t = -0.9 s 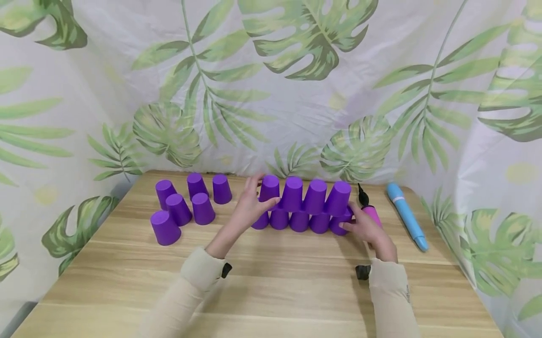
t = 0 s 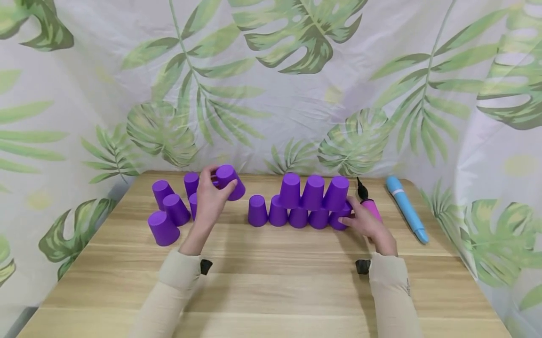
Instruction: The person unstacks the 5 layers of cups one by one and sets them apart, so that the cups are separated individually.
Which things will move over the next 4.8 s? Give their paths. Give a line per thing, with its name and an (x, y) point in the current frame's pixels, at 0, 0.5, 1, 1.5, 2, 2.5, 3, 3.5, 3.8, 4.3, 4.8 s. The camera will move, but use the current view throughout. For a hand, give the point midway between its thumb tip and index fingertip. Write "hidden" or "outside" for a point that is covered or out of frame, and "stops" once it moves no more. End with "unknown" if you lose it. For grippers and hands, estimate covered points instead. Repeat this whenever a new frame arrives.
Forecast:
purple plastic cup: (193, 205) (193, 205) (193, 205) (195, 192) stops
purple plastic cup: (230, 182) (204, 208) (203, 215) stops
purple plastic cup: (290, 190) (290, 190) (290, 190) (290, 190) (290, 190) (290, 190) (290, 190) (291, 190) (292, 190) (267, 189) (159, 193)
left hand: (219, 175) (193, 200) (192, 206) (191, 203) (204, 193) (267, 170) (282, 167) (285, 173) (284, 180) (259, 180) (148, 181)

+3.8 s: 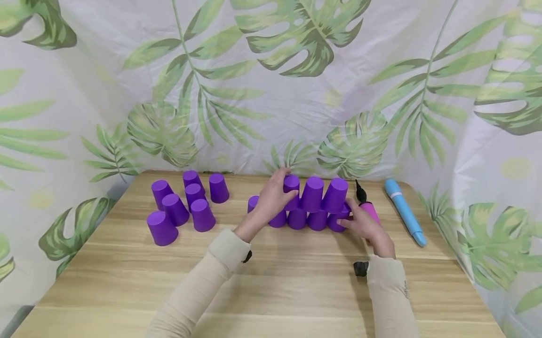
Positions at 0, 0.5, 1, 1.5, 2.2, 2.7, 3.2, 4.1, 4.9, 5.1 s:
purple plastic cup: (291, 192) (267, 190) (159, 192) (123, 219) (140, 221) stops
purple plastic cup: (312, 194) (312, 194) (312, 194) (312, 194) (312, 194) (312, 194) (312, 194) (312, 192) (292, 192) (270, 194)
left hand: (284, 181) (259, 181) (149, 181) (109, 206) (130, 212) (122, 184) (240, 180) (302, 187) (284, 189) (263, 192)

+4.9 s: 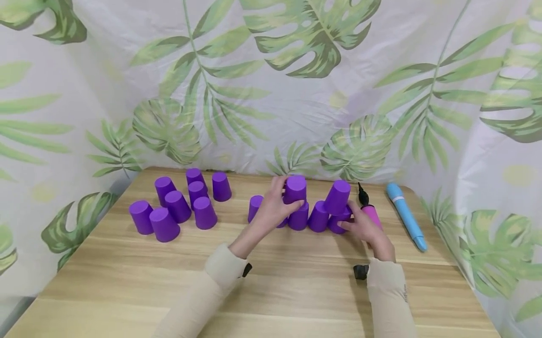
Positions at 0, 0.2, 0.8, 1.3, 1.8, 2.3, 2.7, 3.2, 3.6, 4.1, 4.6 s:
purple plastic cup: (296, 192) (274, 194) (192, 210) (189, 222) (191, 227) stops
purple plastic cup: (338, 197) (338, 197) (338, 197) (338, 197) (338, 197) (338, 197) (338, 197) (338, 196) (338, 196) (338, 194) (305, 193)
left hand: (287, 189) (266, 191) (185, 208) (179, 217) (177, 221) (214, 206) (298, 200) (328, 191) (328, 191) (328, 190) (296, 189)

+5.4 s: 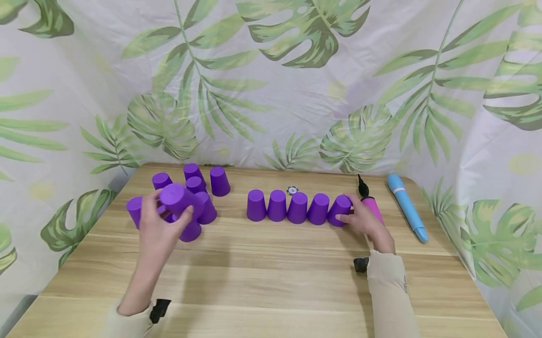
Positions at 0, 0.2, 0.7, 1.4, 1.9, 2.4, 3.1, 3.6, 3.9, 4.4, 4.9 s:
purple plastic cup: (182, 203) (151, 210) (136, 233) (133, 240) (137, 238) (127, 237) stops
purple plastic cup: (256, 205) (256, 205) (256, 205) (256, 205) (256, 205) (256, 205) (257, 206) (258, 207) (257, 210) (243, 220) (166, 226)
left hand: (172, 200) (142, 206) (125, 227) (121, 234) (123, 232) (152, 206) (249, 195) (251, 198) (249, 202) (236, 211) (156, 218)

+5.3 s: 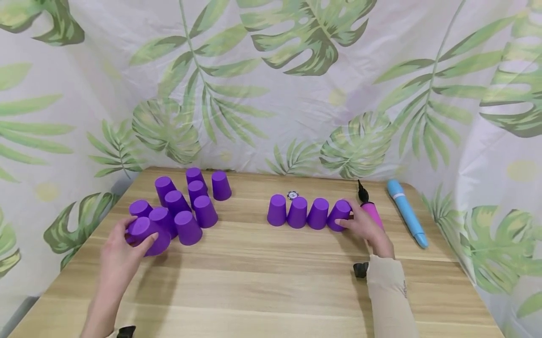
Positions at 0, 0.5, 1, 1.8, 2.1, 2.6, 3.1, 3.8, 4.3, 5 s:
purple plastic cup: (150, 236) (158, 242) (165, 244) stops
purple plastic cup: (277, 210) (277, 210) (277, 210) (277, 210) (277, 210) (277, 210) (278, 208) (236, 209) (130, 232) (94, 253)
left hand: (137, 226) (147, 232) (154, 234) (219, 213) (250, 201) (263, 199) (271, 202) (227, 202) (122, 222) (79, 244)

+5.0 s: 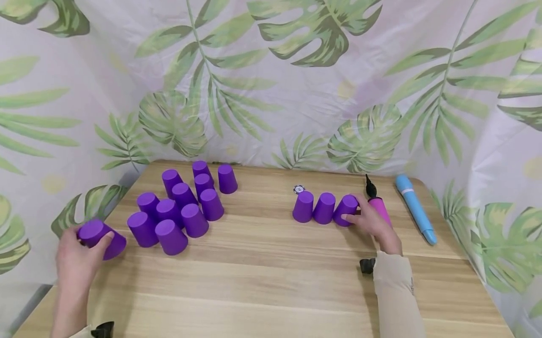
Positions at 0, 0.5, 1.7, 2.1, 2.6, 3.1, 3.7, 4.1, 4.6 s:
purple plastic cup: (102, 239) (117, 248) (123, 241) stops
purple plastic cup: (303, 207) (303, 207) (303, 207) (303, 207) (304, 206) (302, 212) (253, 225) (209, 235) (201, 242)
left hand: (89, 231) (105, 238) (193, 209) (288, 200) (294, 199) (292, 205) (243, 220) (199, 228) (189, 233)

